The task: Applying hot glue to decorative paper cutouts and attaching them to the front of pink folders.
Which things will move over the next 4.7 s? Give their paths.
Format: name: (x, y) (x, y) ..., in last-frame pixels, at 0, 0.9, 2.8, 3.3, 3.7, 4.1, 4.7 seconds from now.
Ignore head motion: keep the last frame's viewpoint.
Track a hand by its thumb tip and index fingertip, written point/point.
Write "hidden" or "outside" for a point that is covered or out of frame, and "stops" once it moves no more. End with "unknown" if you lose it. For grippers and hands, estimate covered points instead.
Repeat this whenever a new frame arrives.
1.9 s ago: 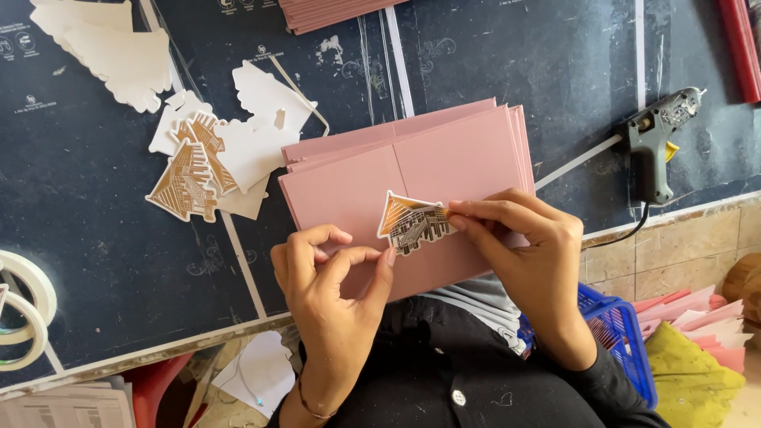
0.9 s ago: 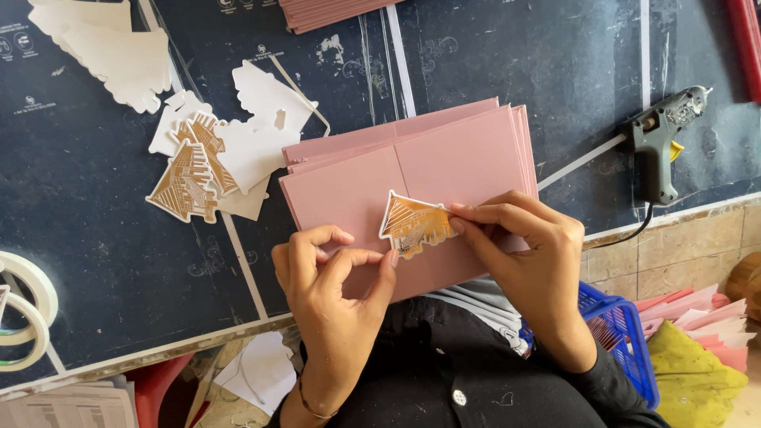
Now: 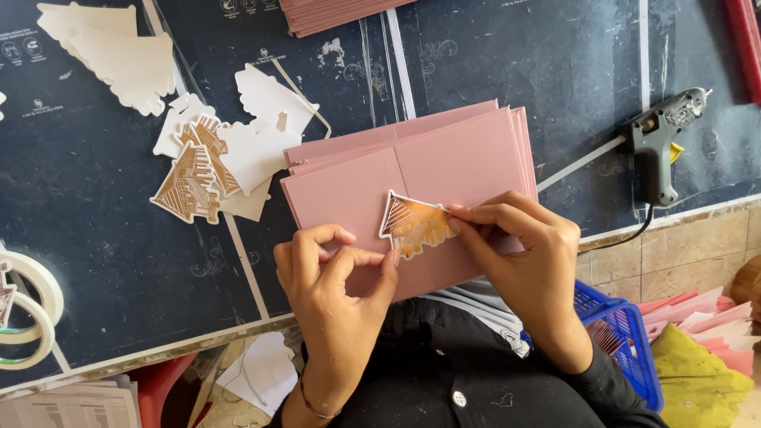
hot glue gun: (658, 137) (658, 137) (650, 142) (650, 141) (652, 144) (657, 147) (679, 136)
pink folder: hidden hidden outside outside outside (456, 21) (432, 258)
left hand: (397, 247)/(382, 269) (562, 267)/(547, 119) unknown
right hand: (451, 218)/(453, 209) (552, 185)/(544, 167) (631, 179)/(670, 166) (632, 178)/(675, 163) (633, 183)/(680, 166) (634, 182)/(684, 158) (661, 158)/(690, 155)

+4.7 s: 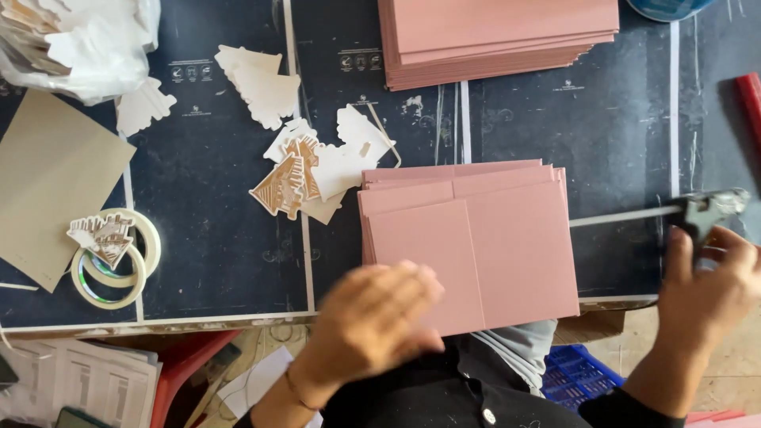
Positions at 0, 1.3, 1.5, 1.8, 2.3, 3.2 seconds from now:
hot glue gun: (704, 214) (618, 307) (645, 302) (633, 295) (621, 285) (612, 301)
gold house-shaped paper cutout: (281, 188) (500, 213) (513, 217) (521, 226) (524, 226) (513, 202)
left hand: (428, 319)/(430, 288) (465, 222)/(458, 205) (481, 231)/(470, 225) (493, 238)/(481, 232) (497, 238)/(482, 231) (478, 219)/(464, 209)
right hand: (686, 230)/(714, 232) (557, 312)/(550, 294) (576, 301)/(569, 287) (573, 290)/(570, 286) (567, 280)/(586, 288) (563, 293)/(591, 305)

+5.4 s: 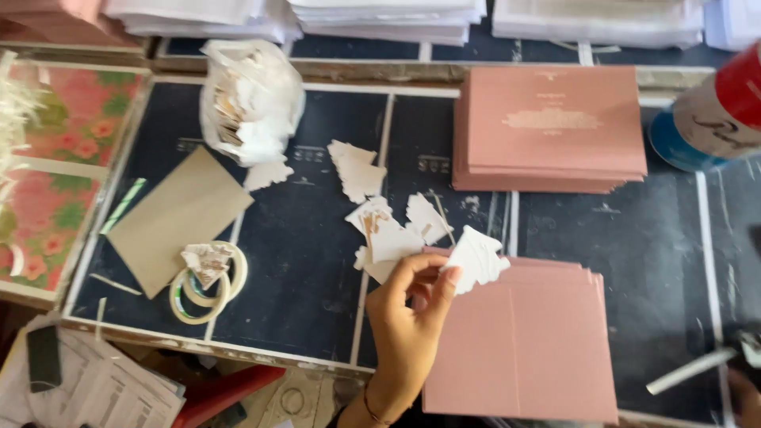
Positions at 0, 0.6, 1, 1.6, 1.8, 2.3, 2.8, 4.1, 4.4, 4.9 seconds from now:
gold house-shaped paper cutout: (476, 259) (532, 294) (535, 329) (518, 349) (516, 351) (513, 351) (511, 350) (509, 349) (507, 350) (515, 349)
left hand: (455, 273)/(446, 269) (520, 311)/(505, 315) (489, 333)/(484, 329) (497, 361)/(482, 356) (496, 360)/(486, 365) (493, 365)/(478, 379) (491, 364)/(475, 379) (489, 366)/(473, 379) (486, 370)/(468, 382) (569, 367)/(550, 301)
right hand: (724, 341)/(741, 316) (514, 333)/(530, 327) (575, 346)/(576, 345) (557, 363)/(559, 361) (557, 363)/(560, 366) (548, 354)/(551, 348) (545, 353)/(548, 351) (543, 351)/(547, 354) (542, 352)/(548, 357) (608, 347)/(605, 345)

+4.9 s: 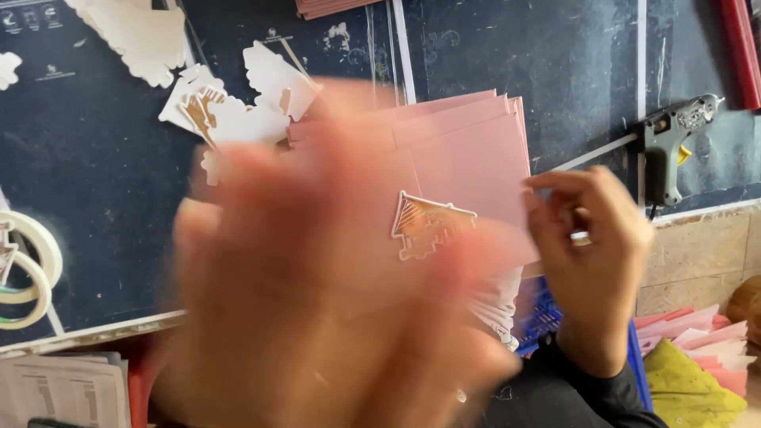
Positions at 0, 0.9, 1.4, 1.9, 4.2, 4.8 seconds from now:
gold house-shaped paper cutout: (428, 224) (428, 224) (441, 238) hidden hidden hidden
stack of pink folders: (422, 190) (414, 201) (425, 215) (429, 228) hidden outside
pink folder: (426, 214) (424, 223) (441, 219) hidden hidden hidden
left hand: (487, 254)/(448, 172) (343, 228)/(314, 241) (356, 255)/(312, 213) (329, 292)/(294, 172) unknown
right hand: (534, 188)/(531, 187) (503, 203)/(532, 225) (520, 202)/(531, 224) (596, 145)/(557, 147) outside outside

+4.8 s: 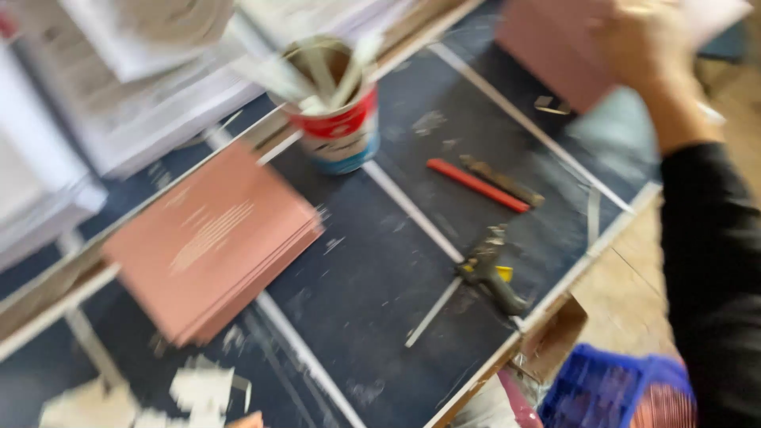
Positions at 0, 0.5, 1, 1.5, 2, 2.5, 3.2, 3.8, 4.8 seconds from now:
hot glue gun: (486, 267) (486, 267) (486, 267) (480, 263) (531, 246) (475, 342) outside outside outside
stack of pink folders: (594, 24) (484, 70) hidden hidden hidden hidden hidden hidden hidden
pink folder: (212, 238) (213, 230) (222, 288) outside stops
left hand: (261, 422)/(260, 408) (218, 263)/(141, 209) (169, 328)/(174, 319) outside outside outside outside outside outside

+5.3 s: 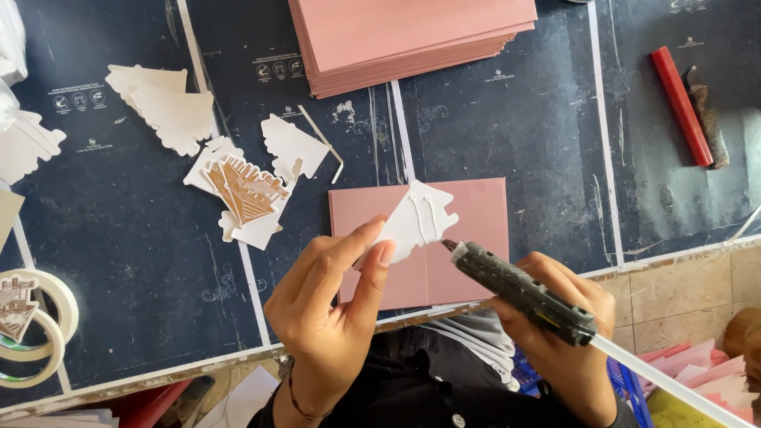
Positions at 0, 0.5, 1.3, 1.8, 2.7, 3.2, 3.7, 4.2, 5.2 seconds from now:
hot glue gun: (521, 291) (518, 284) (630, 187) stops
gold house-shaped paper cutout: (415, 221) (413, 221) (395, 201) (442, 215) (424, 250) stops
left hand: (382, 248)/(376, 227) (380, 247)/(373, 226) (403, 229)/(385, 219) (434, 273)/(430, 250) (406, 267)/(394, 277) (404, 268)/(390, 280) (403, 268)/(389, 281) (405, 268)/(390, 281) (402, 275)/(384, 286)
right hand: (492, 295)/(514, 295) (493, 290)/(513, 293) (604, 213)/(610, 200) (476, 219)/(482, 215) (456, 249)/(461, 243) (453, 250)/(457, 243) (452, 250)/(458, 245) (452, 250)/(458, 244) (451, 248)/(451, 239)

